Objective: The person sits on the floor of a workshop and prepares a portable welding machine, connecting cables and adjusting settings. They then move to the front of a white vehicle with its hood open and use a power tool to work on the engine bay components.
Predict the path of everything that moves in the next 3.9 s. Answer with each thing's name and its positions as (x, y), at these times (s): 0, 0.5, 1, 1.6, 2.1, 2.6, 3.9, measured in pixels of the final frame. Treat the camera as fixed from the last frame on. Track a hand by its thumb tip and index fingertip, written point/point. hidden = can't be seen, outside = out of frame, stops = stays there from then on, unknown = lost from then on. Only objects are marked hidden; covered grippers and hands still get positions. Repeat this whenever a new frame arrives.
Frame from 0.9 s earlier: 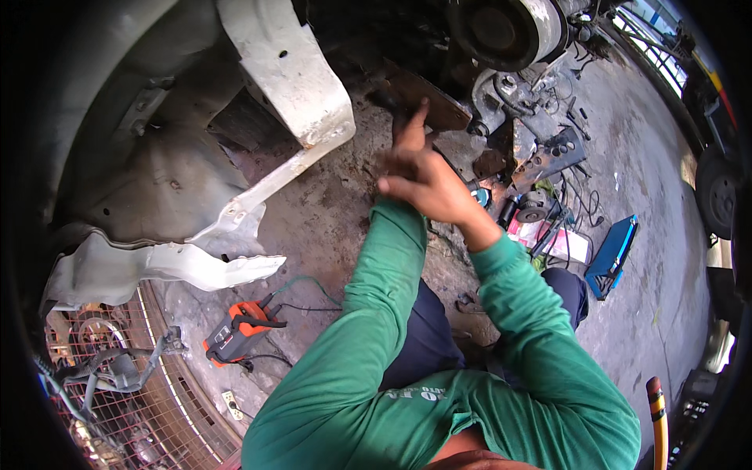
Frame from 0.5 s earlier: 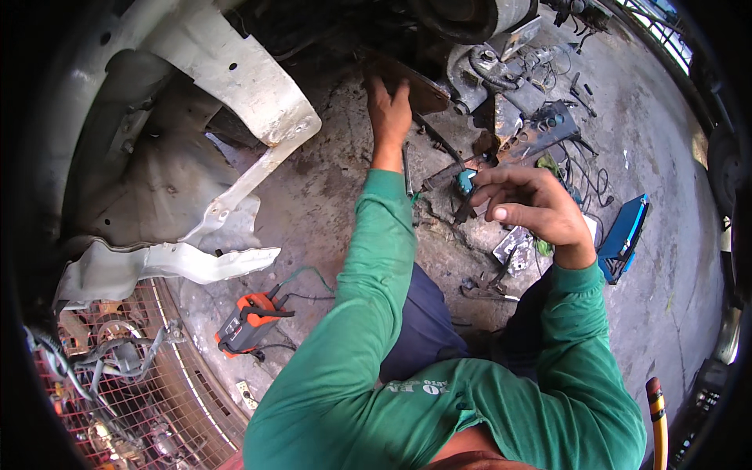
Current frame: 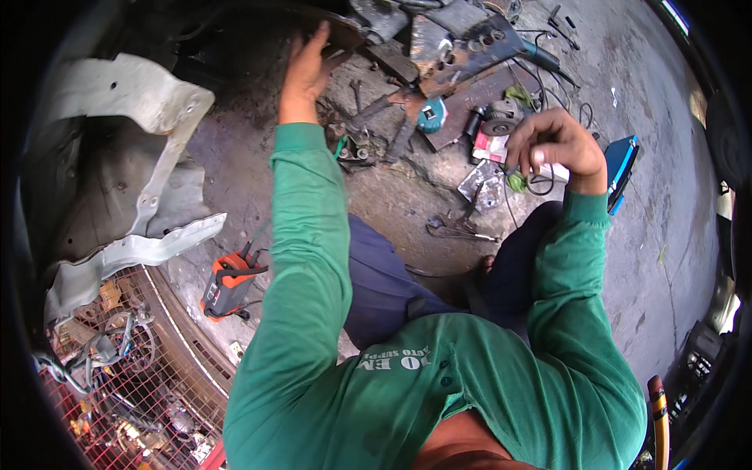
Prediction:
teal tape measure: (431, 114) (431, 114) (428, 109) (451, 131) stops
left hand: (325, 25)/(321, 17) (355, 114)/(339, 111) (442, 124)/(403, 97) (463, 151)/(428, 119) (386, 133)/(375, 128) (384, 102)/(376, 97) (282, 37)/(287, 32)
right hand: (535, 161)/(513, 149) (488, 87)/(490, 89) (514, 74)/(513, 68) (509, 83)/(511, 74) (507, 79)/(513, 72) (511, 82)/(515, 75) (517, 120)/(511, 104)

